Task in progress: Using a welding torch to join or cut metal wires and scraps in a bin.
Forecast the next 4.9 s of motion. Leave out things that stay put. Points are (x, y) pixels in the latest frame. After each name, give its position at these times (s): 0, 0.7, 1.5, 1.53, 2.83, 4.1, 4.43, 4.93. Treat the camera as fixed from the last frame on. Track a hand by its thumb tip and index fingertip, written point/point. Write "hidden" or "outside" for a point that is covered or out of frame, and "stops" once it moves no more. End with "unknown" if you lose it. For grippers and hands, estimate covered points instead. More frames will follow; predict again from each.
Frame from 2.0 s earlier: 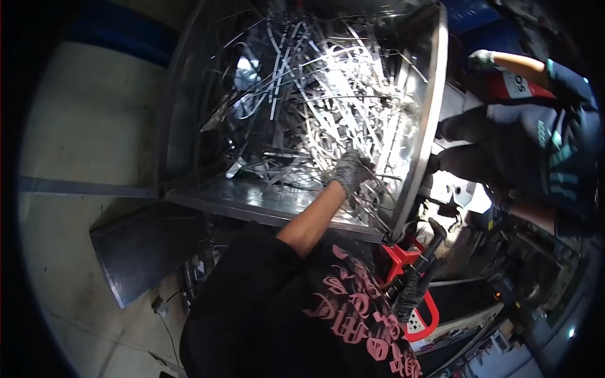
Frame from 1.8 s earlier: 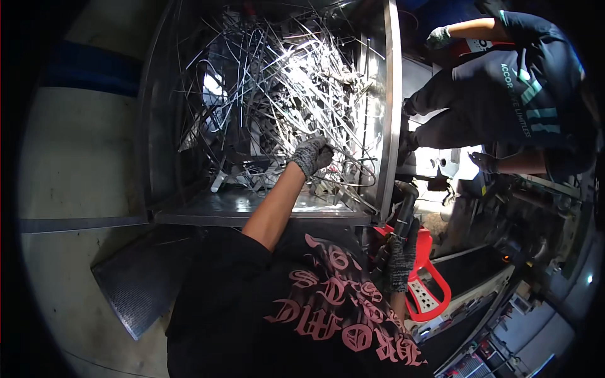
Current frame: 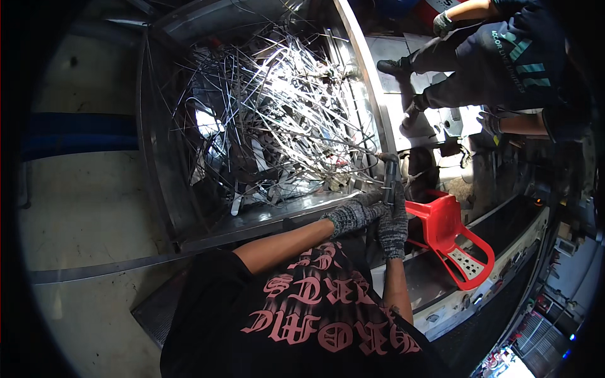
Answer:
black cutting torch: (389, 181) (386, 183) (389, 182) (389, 182) (395, 182) (395, 185) (395, 185) (400, 192)
left hand: (388, 207)/(389, 195) (386, 214)/(388, 196) (389, 210)/(389, 191) (388, 210)/(388, 192) (390, 213)/(387, 195) (391, 217)/(393, 198) (389, 212)/(386, 194) (366, 222)/(364, 211)

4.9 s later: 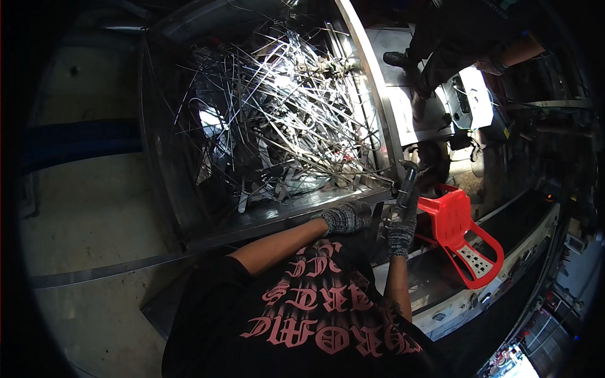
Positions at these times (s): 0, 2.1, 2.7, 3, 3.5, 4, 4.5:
black cutting torch: (406, 188) (393, 171) (397, 166) (378, 164) (312, 141) (270, 165) (271, 168)
long metal wire with curved tip: hidden (193, 101) (192, 109) (162, 188) (172, 294) (193, 296) (185, 293)
left hand: (369, 220)/(368, 209) (193, 116)/(196, 110) (189, 120)/(192, 113) (147, 203)/(133, 204) (145, 335)/(163, 335) (175, 351)/(182, 334) (168, 350)/(181, 331)
right hand: (393, 208)/(410, 192) (396, 195)/(403, 173) (401, 192)/(407, 167) (383, 185)/(384, 158) (332, 161)/(320, 135) (280, 171)/(270, 157) (284, 174)/(272, 161)

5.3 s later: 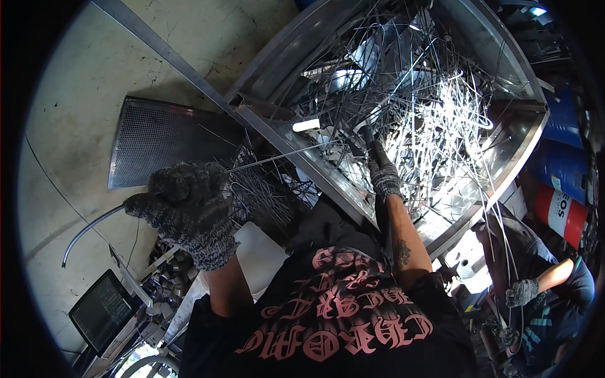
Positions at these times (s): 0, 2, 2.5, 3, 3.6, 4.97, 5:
black cutting torch: (371, 144) (412, 162) (429, 177) (419, 222) (434, 225) (381, 155) (381, 155)
long metal wire with curved tip: (229, 171) (188, 213) (240, 197) hidden hidden hidden hidden
long looped metal wire: hidden hidden hidden hidden (564, 224) (261, 175) (261, 174)
left hand: (124, 208)/(171, 203) (197, 281)/(194, 288) (273, 245)/(263, 243) (327, 166)/(338, 138) unknown
right hand: (372, 163)/(377, 145) (413, 178)/(424, 157) (428, 198)/(440, 176) (415, 240)/(424, 224) (420, 244)/(436, 232) (388, 185)/(392, 157) (388, 184)/(392, 158)

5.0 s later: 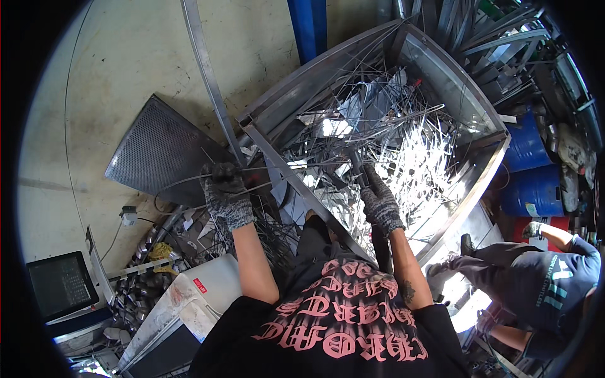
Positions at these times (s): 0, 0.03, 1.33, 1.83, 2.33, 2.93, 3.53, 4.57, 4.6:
black cutting torch: (358, 168) (359, 168) (367, 183) (372, 198) (369, 193) (383, 201) (383, 196) (375, 197) (375, 197)
long looped metal wire: (260, 170) (261, 170) (266, 174) (268, 176) (273, 176) (275, 188) (281, 181) (277, 185) (276, 185)
left hand: (205, 170)/(208, 170) (205, 170)/(208, 170) (210, 170)/(216, 177) (210, 173)/(217, 176) (218, 172)/(223, 172) (218, 187)/(222, 190) (235, 196)/(229, 174) (227, 194)/(225, 183) (224, 190)/(225, 181)
right hand: (365, 192)/(368, 172) (365, 192)/(368, 172) (371, 205)/(378, 181) (377, 221)/(382, 198) (373, 221)/(379, 199) (386, 225)/(394, 201) (385, 222)/(394, 199) (379, 220)/(384, 199) (378, 220)/(383, 199)

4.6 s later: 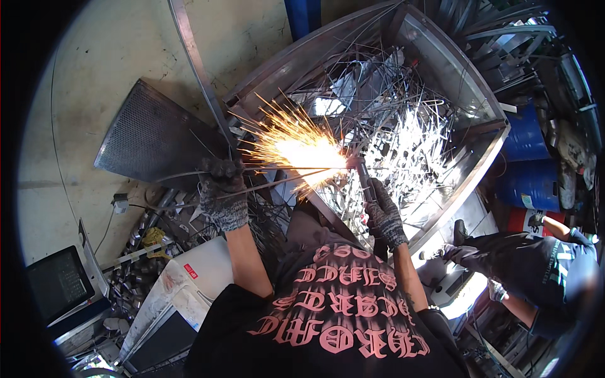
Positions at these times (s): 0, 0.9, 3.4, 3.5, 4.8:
black cutting torch: (366, 180) (373, 178) (353, 163) (346, 164) (367, 163)
long looped metal wire: (260, 169) (263, 167) (185, 267) (206, 268) (235, 241)
left hand: (205, 176)/(207, 167) (200, 187)/(197, 166) outside/(216, 371) (250, 349)/(251, 354) (277, 278)/(276, 283)
right hand: (370, 205)/(375, 183) (373, 201)/(382, 178) (358, 181)/(367, 153) (348, 178)/(357, 147) (375, 191)/(382, 162)

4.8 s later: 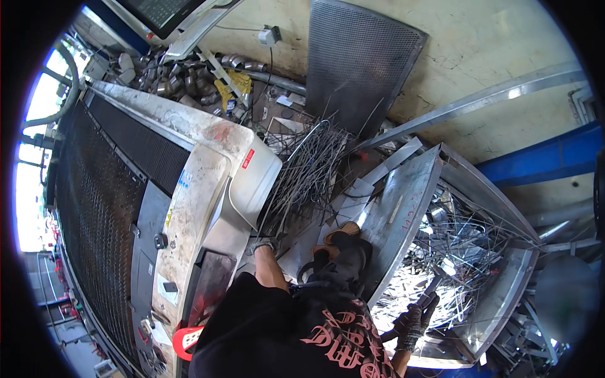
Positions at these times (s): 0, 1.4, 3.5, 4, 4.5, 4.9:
black cutting torch: (429, 291) (388, 360) (402, 351) (414, 351) (420, 332) (422, 314)
folded metal wire: hidden hidden (397, 131) (395, 57) (442, 61) (310, 169)
left hand: (271, 243)/(263, 242) (403, 299)/(409, 298) (405, 84)/(414, 85) (408, 15)/(447, 40) (300, 64)/(289, 59) (257, 223)/(252, 227)
right hand: (413, 309)/(432, 300) (375, 360)/(379, 370) (387, 353)/(397, 359) (399, 351)/(411, 356) (405, 337)/(419, 341) (412, 325)/(430, 322)

